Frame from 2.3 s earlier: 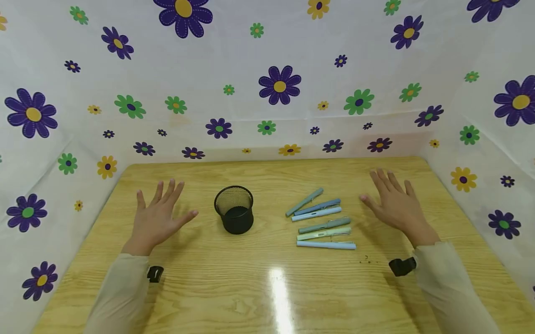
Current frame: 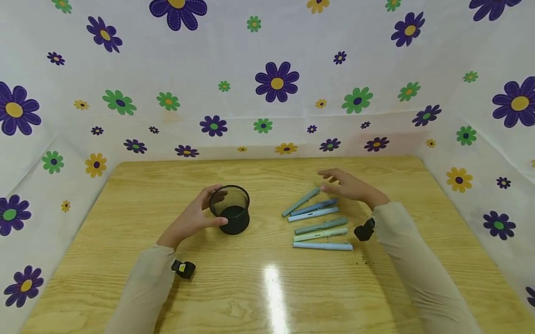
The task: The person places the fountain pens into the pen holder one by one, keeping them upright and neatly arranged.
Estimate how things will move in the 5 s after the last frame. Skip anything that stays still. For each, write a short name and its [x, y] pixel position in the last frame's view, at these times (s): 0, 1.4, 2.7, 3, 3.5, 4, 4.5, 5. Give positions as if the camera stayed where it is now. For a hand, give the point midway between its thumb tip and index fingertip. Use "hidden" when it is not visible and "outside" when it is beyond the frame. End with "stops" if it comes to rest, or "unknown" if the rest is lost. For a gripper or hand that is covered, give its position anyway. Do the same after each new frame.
gray-green fountain pen: [301, 202] [301, 202] [301, 196] [300, 192] [302, 185] [299, 182] [287, 175] [276, 168]
right hand: [320, 179] [315, 191] [319, 188] [317, 183] [316, 174] [311, 167] [298, 159] [286, 153]

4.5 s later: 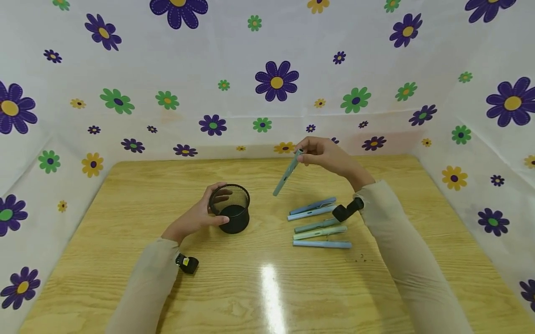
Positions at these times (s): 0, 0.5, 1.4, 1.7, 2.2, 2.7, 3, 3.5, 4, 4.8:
gray-green fountain pen: [287, 174] [276, 167] [252, 171] [247, 179] [243, 187] [240, 196] stops
right hand: [297, 158] [286, 152] [260, 155] [253, 163] [249, 173] [245, 183] [243, 186] [251, 182] [277, 174] [320, 180]

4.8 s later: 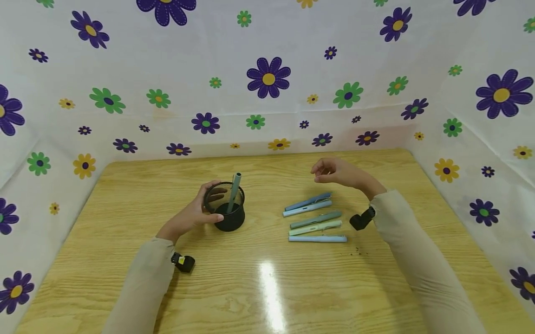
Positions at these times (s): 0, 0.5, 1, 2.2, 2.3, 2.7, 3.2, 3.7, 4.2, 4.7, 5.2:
dark blue fountain pen: [308, 201] [308, 201] [308, 201] [308, 202] [308, 202] [308, 201] [308, 196] [308, 190] [308, 187] [305, 177] [296, 175]
right hand: [314, 177] [323, 184] [328, 190] [326, 195] [326, 195] [326, 195] [329, 191] [328, 184] [325, 176] [316, 166] [305, 162]

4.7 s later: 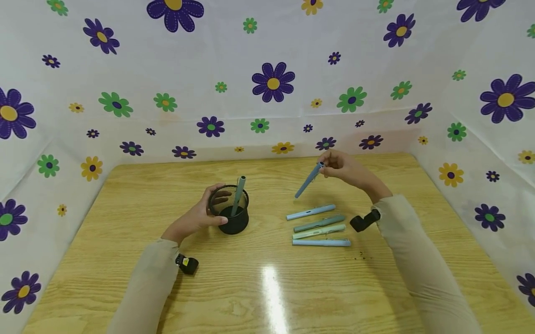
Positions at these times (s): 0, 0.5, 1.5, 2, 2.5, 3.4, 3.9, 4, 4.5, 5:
dark blue fountain pen: [309, 180] [300, 178] [265, 175] [249, 183] [242, 195] [224, 196] stops
right hand: [320, 169] [309, 165] [275, 160] [259, 169] [251, 181] [248, 189] [259, 185] [263, 184] [285, 183] [308, 188]

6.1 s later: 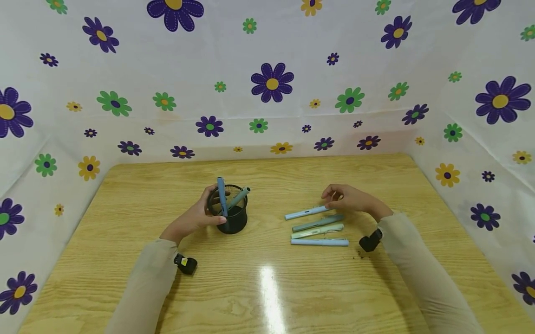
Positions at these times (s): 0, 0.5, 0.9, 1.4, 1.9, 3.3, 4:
light blue fountain pen: [309, 212] [309, 212] [309, 212] [315, 211] [313, 212] [310, 201] [313, 189]
right hand: [324, 201] [326, 204] [325, 206] [326, 206] [326, 206] [324, 192] [324, 178]

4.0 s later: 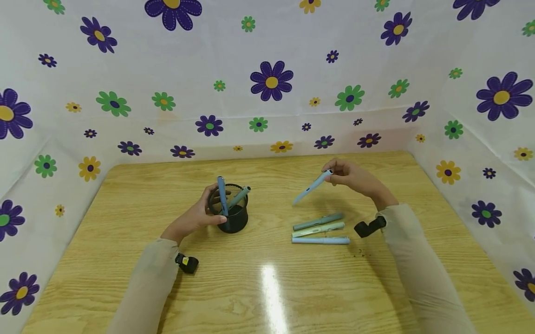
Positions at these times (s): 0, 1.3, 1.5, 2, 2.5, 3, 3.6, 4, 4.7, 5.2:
light blue fountain pen: [313, 186] [283, 167] [271, 167] [248, 170] [239, 181] [237, 189] [236, 196] [236, 200] [219, 205] [219, 205]
right hand: [324, 176] [289, 155] [277, 155] [255, 157] [243, 167] [240, 177] [238, 185] [238, 188] [254, 183] [279, 180]

